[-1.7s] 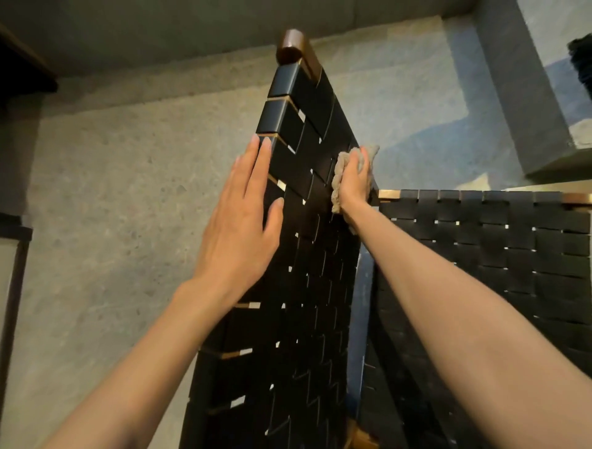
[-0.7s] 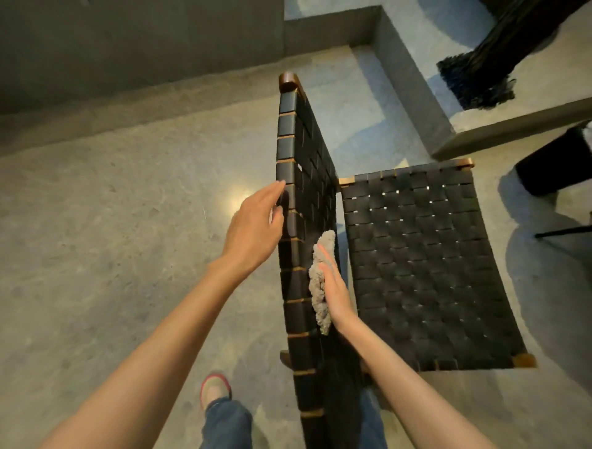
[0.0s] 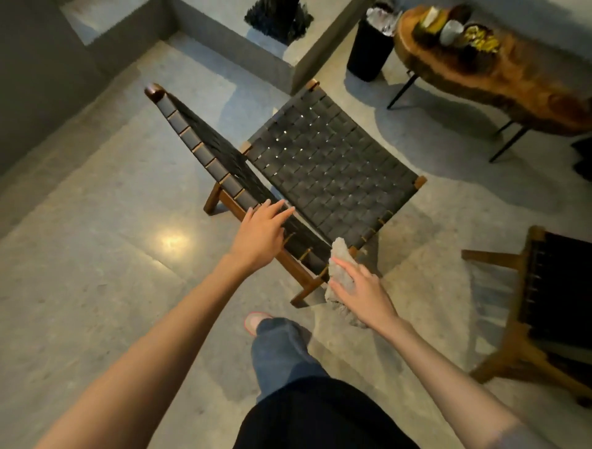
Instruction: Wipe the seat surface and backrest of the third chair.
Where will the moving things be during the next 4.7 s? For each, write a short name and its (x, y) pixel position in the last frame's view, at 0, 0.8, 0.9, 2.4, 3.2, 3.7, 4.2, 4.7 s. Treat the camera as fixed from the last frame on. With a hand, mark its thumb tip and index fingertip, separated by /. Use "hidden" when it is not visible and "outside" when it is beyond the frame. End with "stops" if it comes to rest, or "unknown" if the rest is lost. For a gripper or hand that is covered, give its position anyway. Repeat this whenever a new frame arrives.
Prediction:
gray textured cleaning cloth: (341, 278) (359, 277) (357, 279) (149, 77) (169, 98) (162, 105) (144, 198) (147, 279)
left hand: (282, 226)/(294, 201) (264, 217)/(278, 209) (262, 218)/(278, 210) (110, 84)/(134, 71) (147, 109)/(171, 89) (139, 123)/(155, 103) (118, 207)/(150, 164) (154, 263)/(157, 260)
right hand: (330, 280)/(332, 256) (348, 272)/(362, 274) (339, 283)/(359, 276) (144, 55)/(156, 50) (157, 113)/(180, 92) (152, 138)/(160, 112) (149, 191)/(168, 195) (130, 280)/(169, 267)

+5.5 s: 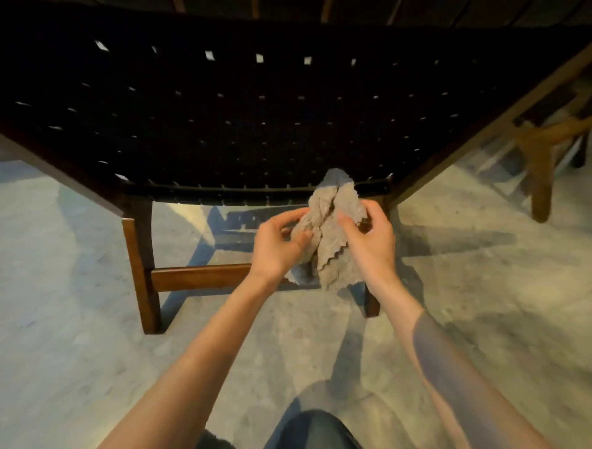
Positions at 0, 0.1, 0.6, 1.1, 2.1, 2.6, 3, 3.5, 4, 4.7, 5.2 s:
gray textured cleaning cloth: (328, 231) (338, 236) (475, 162) (494, 233) (588, 20) (461, 123) (399, 180) (386, 204) (392, 224) (381, 255) (368, 289)
left hand: (311, 228)/(313, 208) (314, 226)/(319, 208) (439, 143)/(432, 136) (488, 201)/(501, 183) (581, 52)/(558, 32) (483, 134)/(476, 96) (414, 184)/(409, 170) (403, 206)/(395, 211) (393, 223)/(384, 220) (379, 249)/(378, 253) (379, 294)/(375, 293)
right hand: (340, 212)/(346, 202) (354, 216)/(359, 208) (524, 140)/(526, 123) (563, 149)/(559, 137) outside (533, 83)/(500, 88) (452, 152)/(422, 169) (418, 189)/(406, 188) (398, 216)/(404, 200) (387, 244)/(379, 246) (383, 294)/(375, 297)

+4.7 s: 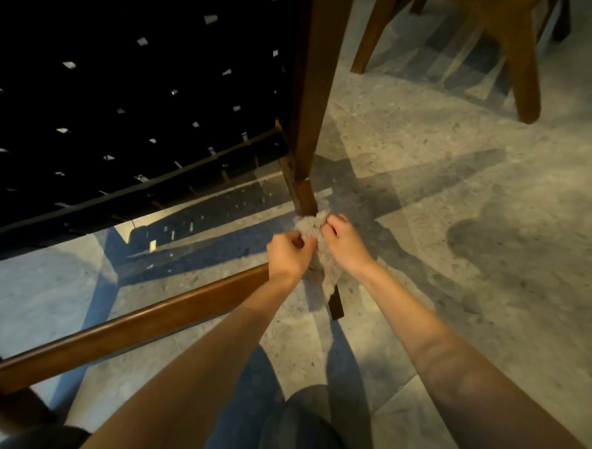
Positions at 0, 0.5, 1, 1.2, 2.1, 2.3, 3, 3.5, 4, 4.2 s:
gray textured cleaning cloth: (317, 243) (318, 291) (315, 280) (256, 265) (262, 282) (244, 289) (59, 362) (169, 316) (253, 283) (234, 288)
left hand: (311, 235)/(312, 243) (331, 297)/(326, 297) (305, 279)/(293, 249) (240, 274)/(234, 253) (254, 296)/(246, 252) (236, 303)/(229, 261) (35, 402)/(23, 353) (161, 334)/(149, 297) (243, 297)/(231, 262) (223, 308)/(210, 275)
right hand: (323, 224)/(313, 229) (341, 290)/(333, 295) (327, 267)/(335, 239) (275, 257)/(284, 248) (281, 302)/(277, 257) (259, 302)/(256, 257) (69, 368)/(55, 324) (177, 327)/(180, 285) (263, 298)/(268, 249) (255, 309)/(254, 260)

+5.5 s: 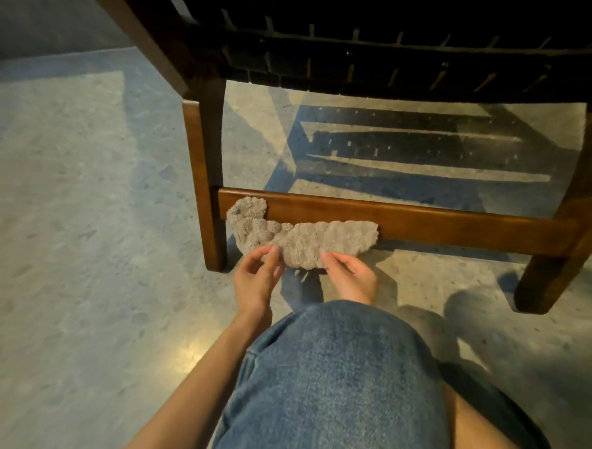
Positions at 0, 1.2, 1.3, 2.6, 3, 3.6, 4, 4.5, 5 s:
gray textured cleaning cloth: (298, 239) (275, 231) (277, 231) (455, 252) (381, 238) (244, 211) (150, 95) hidden hidden
left hand: (278, 249)/(276, 248) (247, 221)/(255, 211) (244, 220)/(250, 212) unknown
right hand: (321, 257)/(326, 255) (286, 235)/(288, 223) (288, 234)/(298, 223) (493, 252)/(495, 241) unknown

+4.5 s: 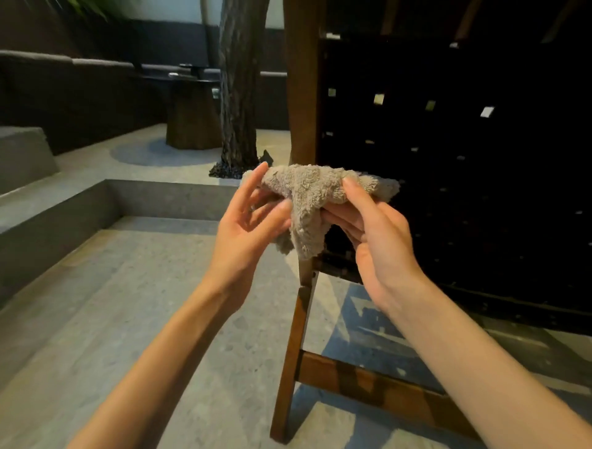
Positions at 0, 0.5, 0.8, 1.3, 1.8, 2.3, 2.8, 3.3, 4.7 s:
gray textured cleaning cloth: (313, 196) (303, 54) (308, 44) (309, 125) (311, 237) (308, 290) (306, 292) (297, 339) (291, 396)
left hand: (289, 203)/(271, 162) (302, 62)/outside (295, 48)/outside (291, 129)/(291, 103) (299, 242)/(302, 223) (297, 291)/(297, 270) (300, 286)/(309, 281) (294, 333)/(303, 331) (280, 389)/(280, 363)
right hand: (346, 184)/(330, 183) (326, 73)/(368, 64) (324, 52)/(351, 53) (311, 127)/(335, 111) (318, 247)/(320, 244) (309, 294)/(313, 287) (314, 286)/(311, 285) (298, 330)/(297, 330) (286, 403)/(307, 393)

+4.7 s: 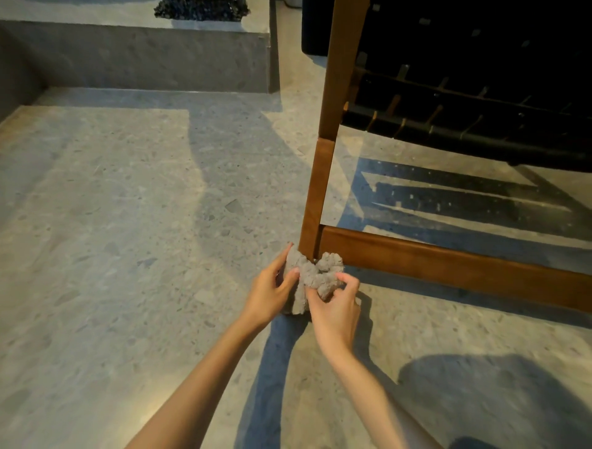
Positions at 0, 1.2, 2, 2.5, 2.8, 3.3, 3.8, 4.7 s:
gray textured cleaning cloth: (312, 276) (308, 270) (540, 242) outside outside outside outside outside
left hand: (297, 270)/(294, 243) (302, 263)/(298, 234) (538, 217)/(521, 184) outside outside outside outside outside
right hand: (307, 283)/(332, 271) (310, 274)/(309, 267) (539, 244)/(559, 229) outside outside outside outside outside

